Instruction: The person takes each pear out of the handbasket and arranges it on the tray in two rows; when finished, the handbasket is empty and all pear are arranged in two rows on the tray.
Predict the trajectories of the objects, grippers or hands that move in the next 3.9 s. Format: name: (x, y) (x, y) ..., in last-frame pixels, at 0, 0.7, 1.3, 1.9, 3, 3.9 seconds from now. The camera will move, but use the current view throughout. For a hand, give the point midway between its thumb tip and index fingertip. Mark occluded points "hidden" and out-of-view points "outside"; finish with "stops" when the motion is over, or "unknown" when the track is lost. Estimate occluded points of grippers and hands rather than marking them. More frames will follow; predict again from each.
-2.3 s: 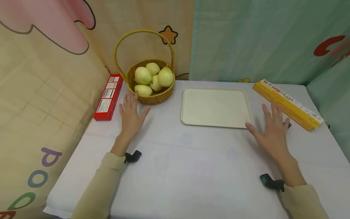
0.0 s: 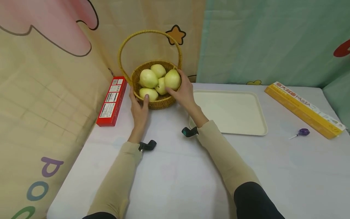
pale yellow-green pear: (172, 80) (174, 80) (197, 88) (196, 91) stops
right hand: (170, 77) (173, 78) (195, 87) (195, 89) (176, 81) (147, 71)

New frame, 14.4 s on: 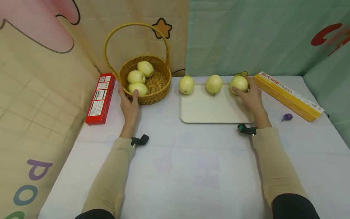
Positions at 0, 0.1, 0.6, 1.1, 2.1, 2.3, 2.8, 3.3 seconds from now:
right hand: (238, 80) (237, 80) (238, 80) (240, 83) (219, 69) (195, 69) (146, 80) (137, 87)

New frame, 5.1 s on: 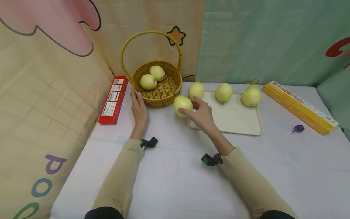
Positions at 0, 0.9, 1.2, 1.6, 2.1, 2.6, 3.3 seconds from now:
pale yellow-green pear: (183, 106) (195, 116) stops
right hand: (182, 104) (195, 111) (195, 112) (195, 112) (190, 101) (159, 89) (147, 79)

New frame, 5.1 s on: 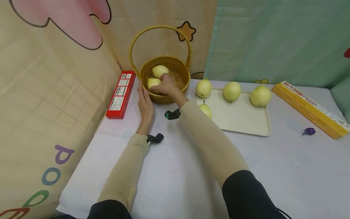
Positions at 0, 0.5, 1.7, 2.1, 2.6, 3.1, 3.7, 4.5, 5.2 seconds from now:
pale yellow-green pear: (154, 84) (158, 82) (210, 99) (229, 110) (232, 118) stops
right hand: (153, 83) (156, 80) (208, 97) (227, 108) (233, 116) (232, 111) (234, 109) (230, 96) (193, 85)

